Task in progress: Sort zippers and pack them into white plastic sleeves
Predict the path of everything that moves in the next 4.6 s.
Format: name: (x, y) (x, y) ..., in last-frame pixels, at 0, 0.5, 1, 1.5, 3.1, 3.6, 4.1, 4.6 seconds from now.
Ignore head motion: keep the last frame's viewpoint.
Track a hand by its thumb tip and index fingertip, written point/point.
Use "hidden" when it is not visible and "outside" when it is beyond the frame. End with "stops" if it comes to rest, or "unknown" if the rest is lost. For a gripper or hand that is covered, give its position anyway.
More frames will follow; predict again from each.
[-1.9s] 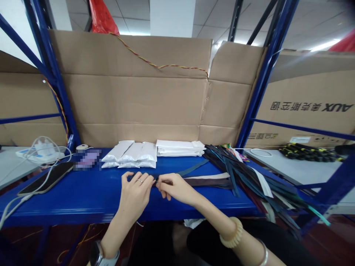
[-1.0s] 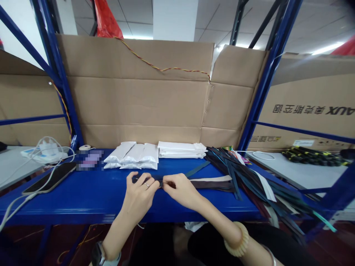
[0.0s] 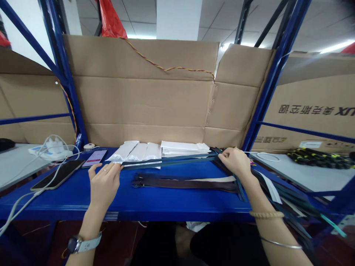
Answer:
dark teal zipper: (169, 160) (167, 176) (156, 173) (152, 173) (185, 174) (176, 180) hidden hidden
bundle of brown, beige and teal zippers: (184, 183) (184, 183) (184, 183) (184, 183) (184, 183) (182, 183) (182, 177) (184, 151)
left hand: (120, 169)/(121, 171) (136, 174)/(131, 176) (170, 185)/(171, 188) (166, 183)/(167, 187) (139, 176)/(136, 179) (159, 182)/(160, 178) (182, 180)/(182, 174) (182, 155)/(186, 147)
right hand: (222, 155)/(226, 162) (201, 160)/(207, 165) (176, 167)/(182, 180) (168, 180)/(168, 177) unknown

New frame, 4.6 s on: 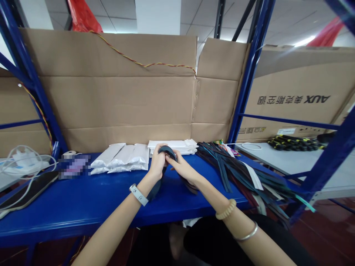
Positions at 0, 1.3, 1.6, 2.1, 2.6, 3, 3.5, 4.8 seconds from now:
bundle of brown, beige and teal zippers: (168, 151) (189, 138) (213, 138) (215, 144) (216, 146) (201, 157) (192, 161) (189, 149)
white plastic sleeve: hidden hidden (164, 144) (165, 142) (159, 140) (147, 143) (143, 146) (139, 159)
left hand: (166, 155)/(169, 147) (176, 131)/(175, 130) (182, 137)/(182, 136) (186, 141)/(184, 139) (177, 141)/(176, 139) (167, 149)/(168, 146) (164, 153)/(165, 151) (164, 150)/(165, 151)
right hand: (167, 157)/(167, 151) (187, 150)/(188, 150) (204, 148)/(206, 149) (203, 154)/(204, 154) (207, 156)/(205, 157) (195, 166)/(194, 169) (187, 169)/(188, 170) (187, 154)/(184, 147)

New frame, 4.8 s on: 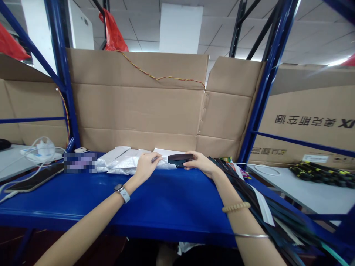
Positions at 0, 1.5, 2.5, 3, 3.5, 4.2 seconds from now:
white plastic sleeve: (136, 163) (158, 180) (171, 199) (150, 196) (135, 163) (138, 160)
left hand: (162, 158)/(163, 159) (173, 151)/(168, 148) (161, 156)/(167, 152) (152, 150)/(155, 152) (144, 144)/(146, 142) (143, 154)/(145, 151)
right hand: (184, 166)/(183, 158) (174, 148)/(170, 146) (173, 160)/(174, 157) (159, 162)/(158, 153) (147, 187)/(137, 168) (144, 182)/(140, 166)

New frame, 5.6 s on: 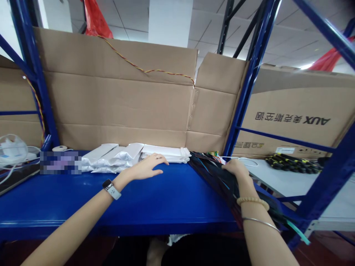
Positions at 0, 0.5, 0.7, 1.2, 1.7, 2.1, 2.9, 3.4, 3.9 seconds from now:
bunch of dark teal and brown zippers: (226, 181) (207, 175) (190, 189) (174, 208) (160, 204) (161, 202) (161, 203) (163, 200) (171, 198)
left hand: (164, 172)/(170, 166) (177, 162)/(183, 171) (173, 158)/(180, 168) (164, 155)/(164, 158) (176, 163)/(175, 166) (174, 161)/(175, 164) (174, 161)/(176, 162) (175, 164)/(179, 164) (173, 162)/(176, 160)
right hand: (222, 166)/(225, 165) (192, 158)/(193, 158) (175, 170)/(175, 169) (158, 187)/(161, 189) (178, 154)/(177, 155) (181, 151)/(180, 152) (181, 149)/(181, 156) (187, 146)/(188, 151) (193, 148)/(192, 149)

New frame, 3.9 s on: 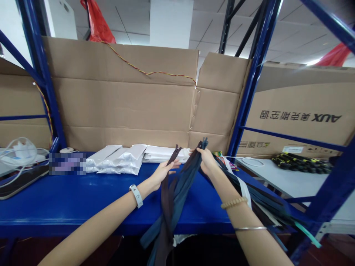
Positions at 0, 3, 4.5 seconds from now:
bunch of dark teal and brown zippers: (174, 198) (200, 207) (186, 203)
bright turquoise zipper: hidden (182, 175) (171, 196)
left hand: (176, 162)/(179, 161) (173, 164)/(179, 165) (185, 169)/(181, 168)
right hand: (196, 148)/(195, 149) (180, 172)/(185, 169) (178, 149)/(178, 157)

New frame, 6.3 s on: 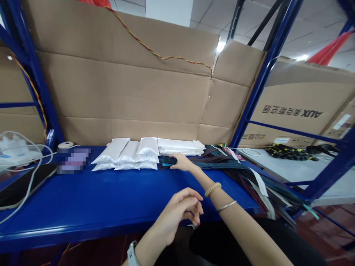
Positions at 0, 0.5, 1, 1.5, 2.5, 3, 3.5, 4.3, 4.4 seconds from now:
bunch of dark teal and brown zippers: (206, 159) (214, 166) stops
bright turquoise zipper: (166, 165) (167, 168) (174, 182) (182, 173) (161, 172) (143, 180) (137, 182) (179, 175) (181, 180)
left hand: (197, 199)/(202, 201) (162, 179)/(164, 178) (174, 185)/(177, 181) (164, 180)/(166, 183) (121, 170)/(122, 169) (172, 187)/(171, 192) (170, 189)/(168, 195) (137, 180)/(135, 185) (141, 183)/(139, 189)
right hand: (169, 166)/(167, 158) (171, 167)/(171, 166) (178, 179)/(176, 181) (168, 185)/(167, 189) (201, 170)/(207, 176) (179, 178)/(184, 193) (172, 187)/(183, 190) unknown

